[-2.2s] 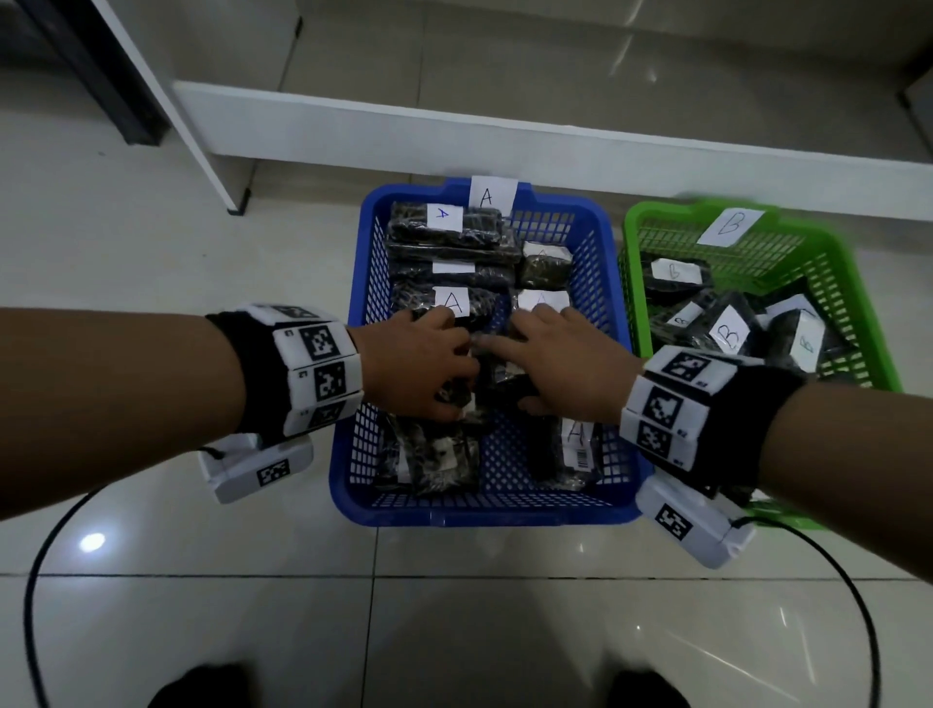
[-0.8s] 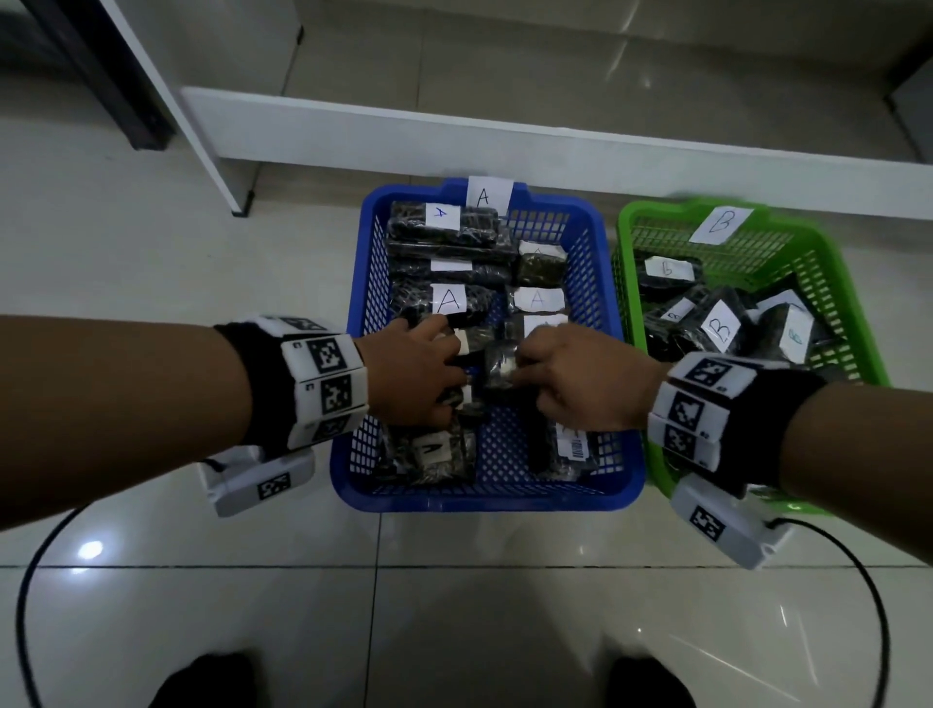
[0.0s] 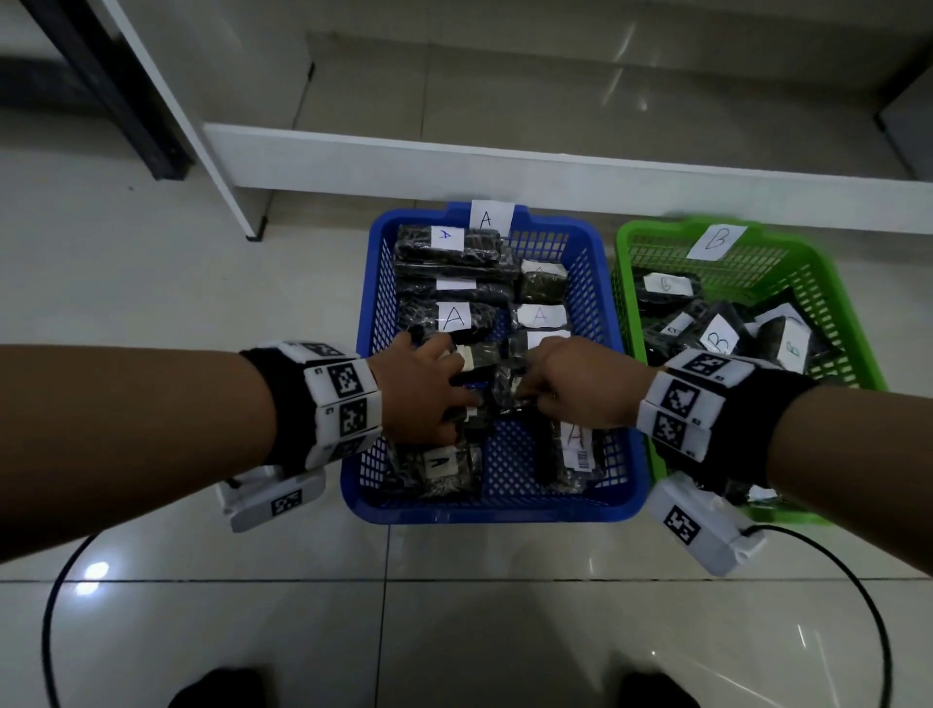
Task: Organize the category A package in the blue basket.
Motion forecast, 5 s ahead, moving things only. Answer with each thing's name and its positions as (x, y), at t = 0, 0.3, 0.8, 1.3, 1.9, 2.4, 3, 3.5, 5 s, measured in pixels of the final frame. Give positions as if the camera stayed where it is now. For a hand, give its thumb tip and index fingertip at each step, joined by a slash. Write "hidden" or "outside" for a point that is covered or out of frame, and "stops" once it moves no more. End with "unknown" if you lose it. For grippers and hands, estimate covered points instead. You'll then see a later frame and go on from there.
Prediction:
olive package with A label: hidden (447, 358) (445, 354) (425, 399) stops
small square package with A label: (443, 466) (443, 466) (443, 466) (443, 466) (443, 466) (434, 464) (521, 458) (513, 469) (511, 466)
slim package with white A label: hidden hidden hidden hidden hidden hidden (436, 326) (442, 338) (524, 318)
left hand: (464, 429)/(481, 393) (477, 437)/(509, 419) (474, 438)/(504, 406) (423, 360)/(435, 317) (413, 341)/(430, 336) (430, 364)/(431, 310) (427, 364)/(459, 283) (432, 364)/(459, 292) (428, 401)/(439, 349)
right hand: (536, 400)/(525, 394) (535, 403)/(504, 371) (537, 387)/(494, 363) (539, 412)/(505, 380) (459, 450)/(454, 421) (443, 459)/(462, 398) (508, 415)/(480, 417) (515, 443)/(483, 424) (551, 329)/(547, 307)

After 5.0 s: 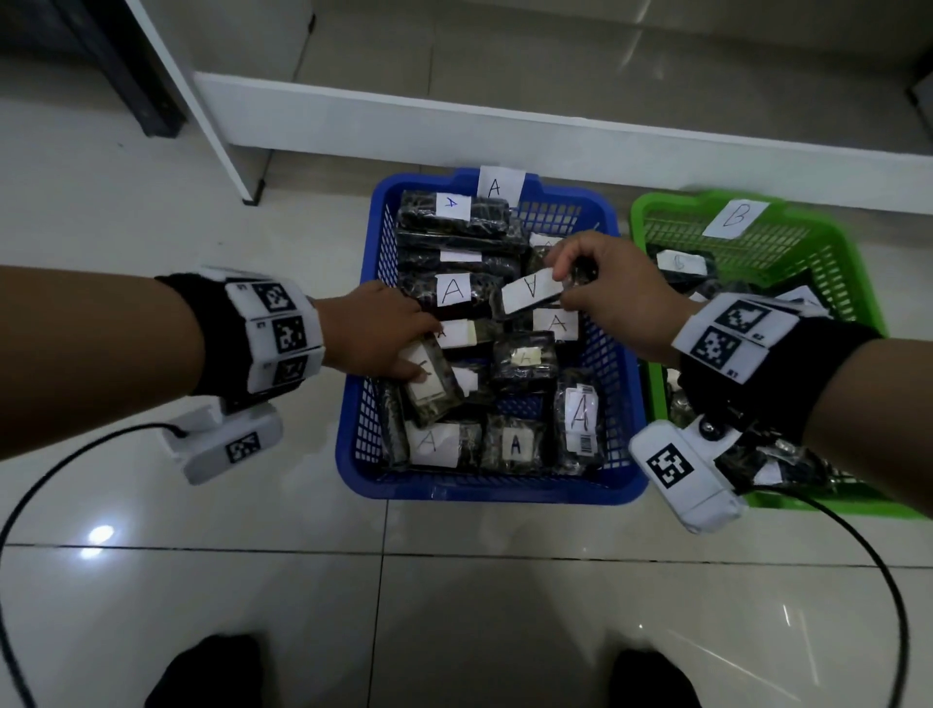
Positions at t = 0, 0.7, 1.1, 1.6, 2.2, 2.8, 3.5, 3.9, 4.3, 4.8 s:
olive package with A label: (429, 377) (425, 377) (426, 382) (431, 377) (422, 382) (504, 310) (522, 352) (511, 396) (506, 412) (505, 399)
slim package with white A label: (534, 290) (567, 246) (556, 242) (529, 288) (538, 292) stops
black package with large A label: hidden hidden hidden hidden hidden (426, 402) (421, 408) (417, 413) (412, 421) (421, 409)
left hand: (429, 375)/(442, 322) (427, 366)/(452, 315) (425, 368)/(450, 324) (434, 370)/(459, 322) (432, 359)/(450, 338) (467, 299)/(453, 274) (400, 387)/(427, 370) (387, 425)/(421, 375) (381, 436)/(438, 376) (415, 442)/(419, 373)
right hand: (560, 304)/(558, 280) (592, 240)/(599, 236) (564, 235)/(582, 200) (524, 290)/(500, 270) (580, 203)/(563, 204) (501, 311)/(516, 307) (527, 342)/(522, 298) (524, 412)/(527, 375) (523, 421)/(530, 390) (521, 408)/(539, 387)

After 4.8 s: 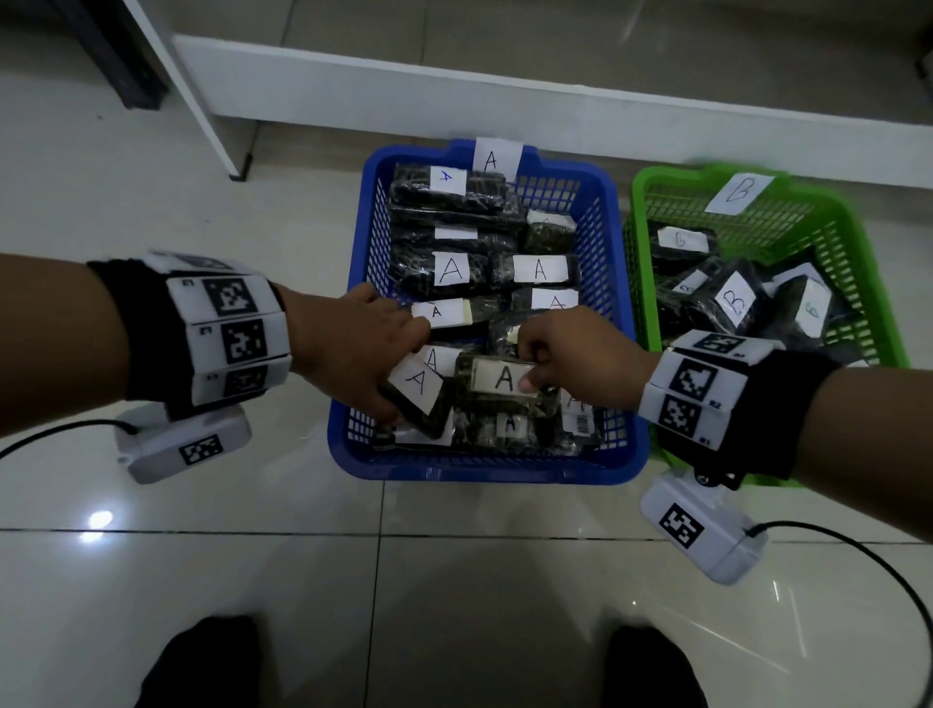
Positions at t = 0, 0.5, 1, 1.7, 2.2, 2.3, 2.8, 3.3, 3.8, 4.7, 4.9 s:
dark package with blue A label: (448, 185) (448, 185) (448, 185) (448, 185) (448, 185) (448, 191) (440, 190) (432, 273) (410, 341) (403, 334) (399, 333)
black package with large A label: (417, 390) (428, 417) (434, 424) stops
left hand: (411, 423)/(415, 354) (416, 434)/(432, 388) (423, 453)/(437, 389) (427, 426)/(434, 396) (422, 283)/(430, 238) (421, 255)/(420, 196) (405, 206)/(417, 177) (425, 323)/(412, 286) (433, 343)/(424, 294) (411, 378)/(430, 296) (390, 403)/(400, 323)
right hand: (519, 388)/(537, 367) (515, 371)/(515, 350) (523, 360)/(507, 342) (518, 399)/(507, 360) (501, 402)/(515, 358) (505, 379)/(513, 346) (547, 309)/(548, 290) (557, 295)/(558, 274) (567, 265)/(569, 249) (486, 247)/(479, 212) (487, 242)/(486, 229)

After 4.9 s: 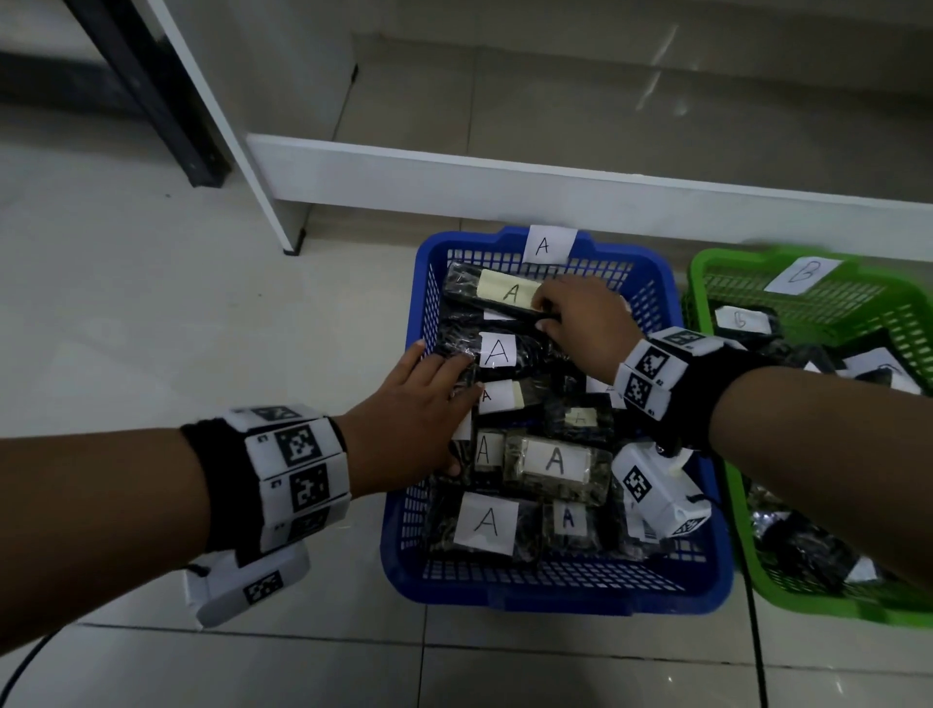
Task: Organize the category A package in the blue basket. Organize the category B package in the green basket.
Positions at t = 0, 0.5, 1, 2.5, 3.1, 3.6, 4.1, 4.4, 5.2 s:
long package with yellow A label: (507, 292) (534, 256) (508, 290) (517, 290) (513, 291) (533, 293) (517, 288) (508, 285) (508, 285)
dark package with bold B label: (813, 395) (813, 395) (813, 395) (813, 395) (813, 395) (813, 395) (813, 395) (813, 395) (893, 316)
small black package with B label: (744, 323) (744, 323) (744, 323) (744, 323) (744, 323) (744, 323) (744, 323) (779, 319) (742, 384)
left hand: (437, 492)/(448, 404) (436, 488)/(447, 399) (458, 459)/(482, 371) (486, 309)/(526, 283) (499, 330)/(513, 288) (530, 319)/(505, 297) (615, 308)/(570, 298) (843, 309)/(812, 284) (865, 318)/(832, 305)
right hand: (539, 321)/(537, 307) (585, 275)/(575, 271) (546, 306)/(542, 302) (612, 369)/(593, 338) (613, 341)/(563, 321) (584, 363)/(583, 327) (756, 302)/(738, 274) (797, 315)/(784, 293) (911, 310)/(862, 273)

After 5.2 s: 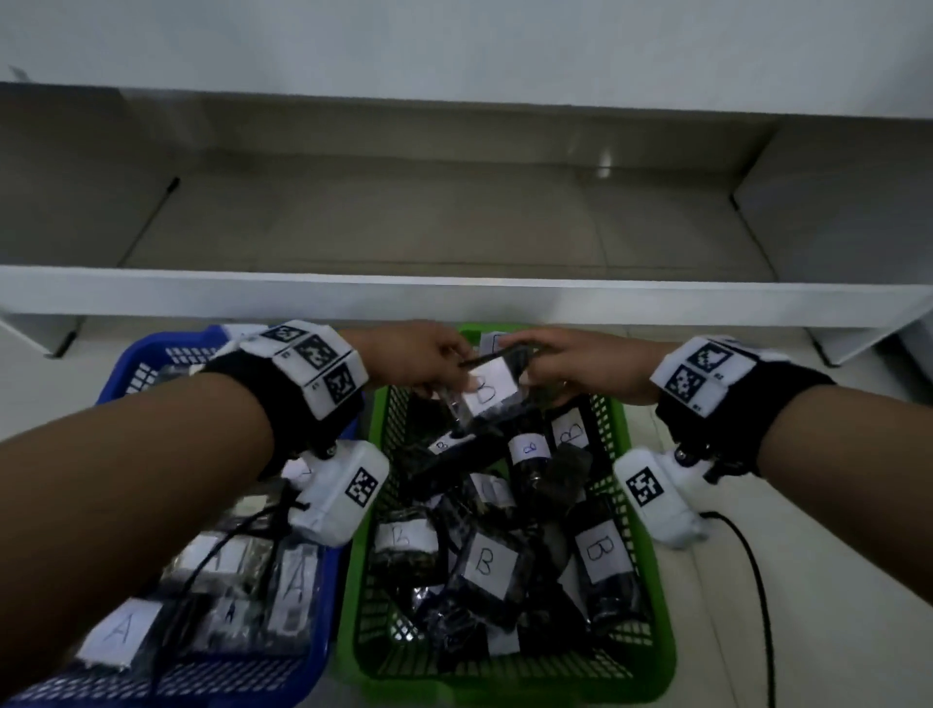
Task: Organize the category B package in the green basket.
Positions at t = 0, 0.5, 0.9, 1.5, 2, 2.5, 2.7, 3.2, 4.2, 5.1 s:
dark package with bold B label: (488, 388) (493, 371) (446, 377) stops
slim package with small B label: (452, 454) (469, 443) (450, 431) (562, 340) (609, 355) (566, 376) (546, 390) (540, 380) (537, 346) (454, 440)
flat black package with large B label: (571, 431) (571, 431) (571, 431) (571, 431) (573, 434) (568, 442) (552, 453) (476, 462) (537, 492) (482, 615)
small black package with B label: (436, 453) (427, 489) stops
left hand: (481, 389)/(477, 376) (446, 466)/(441, 427) (427, 453)/(440, 387) (521, 376)/(504, 354) (587, 450)/(578, 411) (551, 442)/(556, 421) (532, 481)/(529, 449) (442, 466)/(428, 449) (515, 459)/(525, 448) (430, 456)/(449, 409)
right hand: (518, 379)/(495, 346) (515, 377)/(528, 346) (470, 377)/(485, 356) (573, 332)/(580, 325) (621, 345)/(632, 340) (582, 360)/(586, 358) (556, 369)/(565, 358) (554, 362)/(579, 368) (563, 327)/(569, 331) (512, 388)/(510, 378)

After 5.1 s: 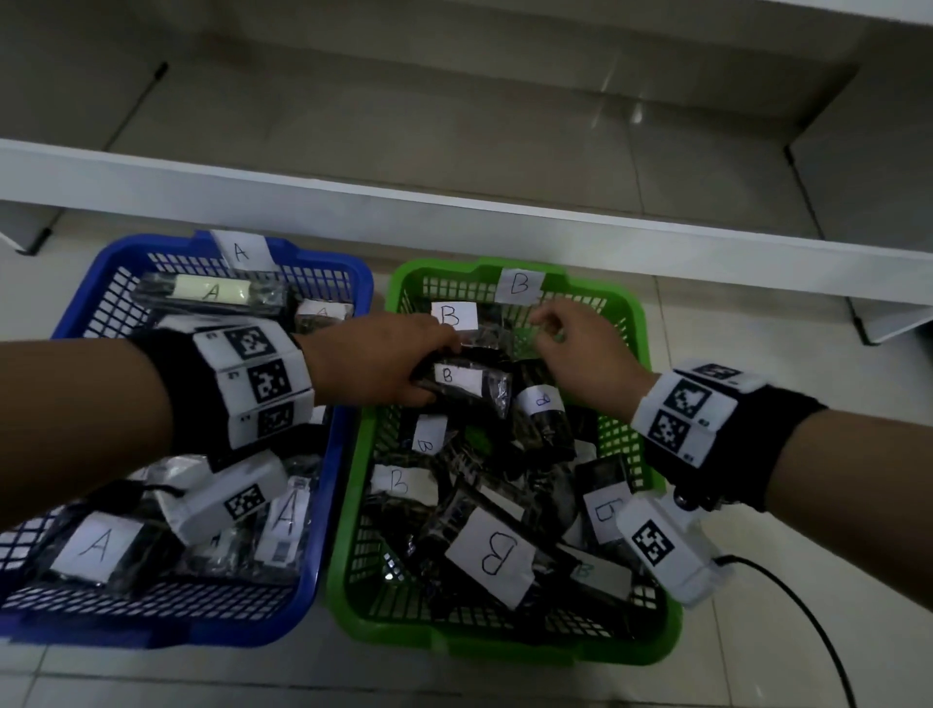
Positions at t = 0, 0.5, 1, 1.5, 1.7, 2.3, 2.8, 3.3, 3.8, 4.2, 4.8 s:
black roll package with blue B label: (539, 406) (552, 387) (552, 361) (549, 375) (539, 345) (540, 337) (541, 359) stops
small package with red-lettered label: hidden hidden hidden hidden hidden hidden hidden (559, 373) (544, 329) (472, 315) (454, 317)
olive package with faint B label: (404, 486) (404, 486) (404, 486) (404, 486) (404, 486) (404, 486) (404, 486) (392, 489) (420, 456) (428, 358) (499, 356)
left hand: (435, 397)/(459, 349) (447, 392)/(461, 339) (439, 384)/(464, 356) (445, 388)/(458, 361) (445, 387)/(464, 361) (432, 378)/(488, 360) (441, 397)/(477, 364) (430, 506)/(460, 462) (423, 452)/(454, 424) (428, 355)/(419, 308) (471, 332)/(454, 317)
right hand: (530, 332)/(527, 322) (543, 397)/(545, 346) (556, 326)/(582, 331) (569, 374)/(545, 342) (563, 338)/(561, 312) (585, 340)/(573, 321) (551, 373)/(554, 366) (569, 343)/(556, 347) (560, 298)/(566, 292) (464, 289)/(461, 275) (486, 340)/(484, 329)

